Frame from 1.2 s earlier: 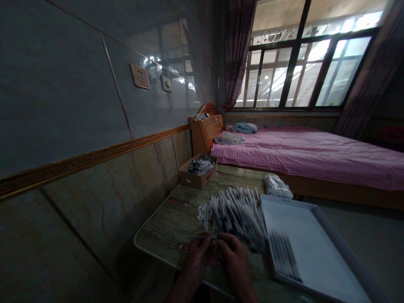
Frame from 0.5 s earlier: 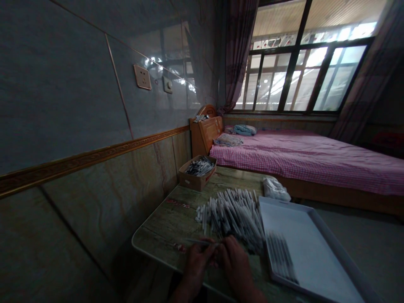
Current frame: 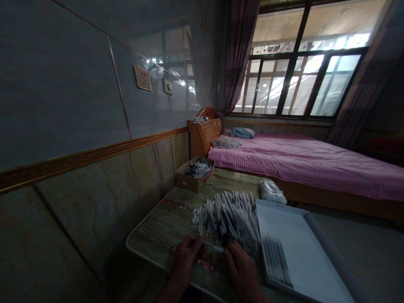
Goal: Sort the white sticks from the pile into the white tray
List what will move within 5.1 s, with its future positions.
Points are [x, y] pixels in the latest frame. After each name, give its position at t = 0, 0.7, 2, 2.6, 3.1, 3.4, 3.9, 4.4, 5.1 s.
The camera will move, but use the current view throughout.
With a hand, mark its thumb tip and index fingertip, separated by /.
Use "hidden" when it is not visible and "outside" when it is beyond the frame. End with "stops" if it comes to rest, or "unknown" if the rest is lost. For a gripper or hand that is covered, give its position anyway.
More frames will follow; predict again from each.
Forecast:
white pen-like stick: [213, 247] [215, 247] [214, 248] [214, 249] [214, 251] [214, 250] [220, 235] [216, 240] [212, 242]
left hand: [203, 238]/[201, 240] [204, 241]/[202, 242] [204, 239]/[203, 243] [204, 240]/[203, 245] [204, 240]/[203, 245] [204, 241]/[203, 246] [190, 227]/[194, 222] [191, 233]/[195, 228] [194, 244]/[196, 239]
right hand: [225, 250]/[226, 261] [230, 247]/[227, 258] [226, 251]/[225, 259] [224, 260]/[223, 261] [226, 258]/[225, 261] [225, 261]/[224, 259] [232, 244]/[230, 255] [229, 247]/[226, 249] [228, 249]/[226, 247]

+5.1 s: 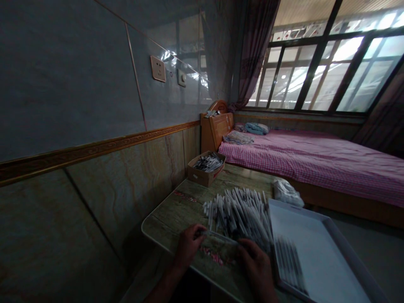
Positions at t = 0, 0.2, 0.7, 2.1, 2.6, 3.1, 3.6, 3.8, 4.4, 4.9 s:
white pen-like stick: [222, 237] [221, 237] [221, 238] [222, 239] [222, 242] [223, 241] [224, 245] [224, 242] stops
left hand: [204, 236]/[206, 232] [204, 236]/[206, 232] [204, 234]/[205, 231] [204, 240]/[209, 236] [204, 242]/[208, 238] [207, 240]/[209, 239] [209, 242]/[208, 241] [211, 240]/[208, 239] [210, 239]/[207, 237] [211, 242]/[209, 241]
right hand: [239, 246]/[236, 243] [239, 246]/[236, 244] [239, 247]/[236, 244] [241, 248]/[238, 243] [240, 250]/[235, 249] [240, 248]/[235, 247] [241, 251]/[236, 259] [245, 247]/[238, 262] [261, 239]/[242, 247] [245, 244]/[239, 246]

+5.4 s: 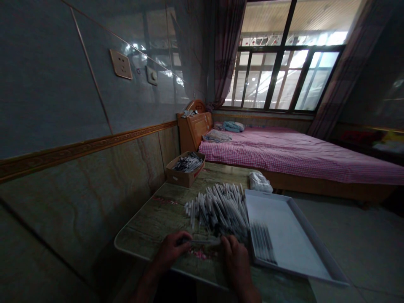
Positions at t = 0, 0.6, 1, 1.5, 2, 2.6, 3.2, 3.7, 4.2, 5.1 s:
white pen-like stick: [206, 242] [203, 246] [256, 234] [277, 241] [273, 243] stops
white pen-like stick: hidden hidden hidden hidden hidden [192, 214] [188, 216] [185, 221] [175, 230] hidden
thin pen refill: hidden hidden hidden hidden hidden hidden hidden hidden [215, 228] [202, 242]
left hand: [192, 243]/[191, 243] [192, 244]/[192, 242] [190, 237]/[191, 230] [190, 237]/[191, 234] [190, 237]/[192, 235] [191, 222]/[190, 220] [187, 229]/[189, 214] [183, 234]/[185, 222] [179, 228]/[183, 225] [174, 233]/[179, 228]
right hand: [224, 238]/[221, 248] [221, 251]/[216, 256] [261, 239]/[255, 240] [290, 253]/[285, 253] [281, 251]/[281, 259] [221, 248]/[217, 253] [215, 246]/[210, 250] [212, 233]/[213, 232] [219, 238]/[217, 243] [213, 260]/[214, 265]

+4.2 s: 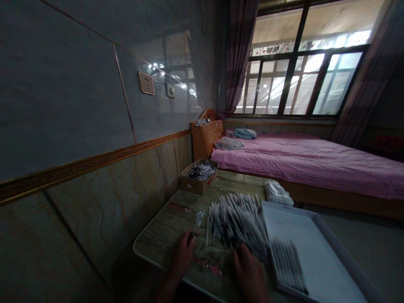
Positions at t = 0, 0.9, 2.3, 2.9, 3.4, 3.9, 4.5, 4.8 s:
white pen-like stick: [190, 240] hidden [212, 255] [212, 243] [213, 248] [218, 248] stops
thin pen refill: [231, 242] [218, 256] hidden hidden hidden hidden hidden hidden
left hand: [194, 238]/[198, 235] [189, 243]/[193, 238] [200, 257]/[210, 256] [198, 249]/[208, 245] [201, 252]/[211, 248] stops
right hand: [236, 252]/[233, 258] [230, 278]/[231, 283] [220, 253]/[221, 260] [228, 249]/[222, 249] [234, 249]/[232, 256] [234, 250]/[230, 247] [232, 255]/[228, 251] [232, 255]/[228, 250]

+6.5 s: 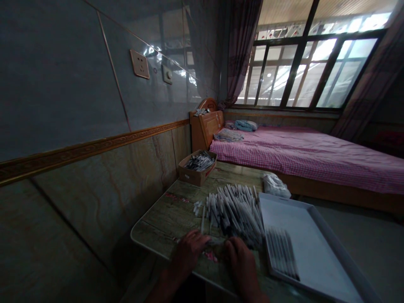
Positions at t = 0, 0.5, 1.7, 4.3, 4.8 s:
left hand: [203, 243]/[211, 242] [201, 244]/[212, 243] [217, 232]/[218, 236] stops
right hand: [228, 240]/[226, 249] [227, 240]/[226, 253] [238, 250]/[232, 247] unknown

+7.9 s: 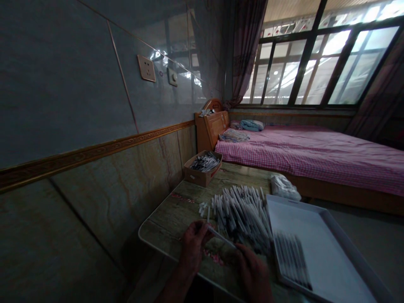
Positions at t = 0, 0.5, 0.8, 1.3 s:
white pen-like stick: [223, 238] [220, 237] [224, 244] [314, 246]
left hand: [208, 225]/[204, 226] [208, 225]/[204, 224] [216, 232]/[211, 229] [212, 231]/[210, 227]
right hand: [236, 253]/[232, 247] [235, 249]/[229, 251] [240, 263]/[235, 266] [322, 268]/[312, 259]

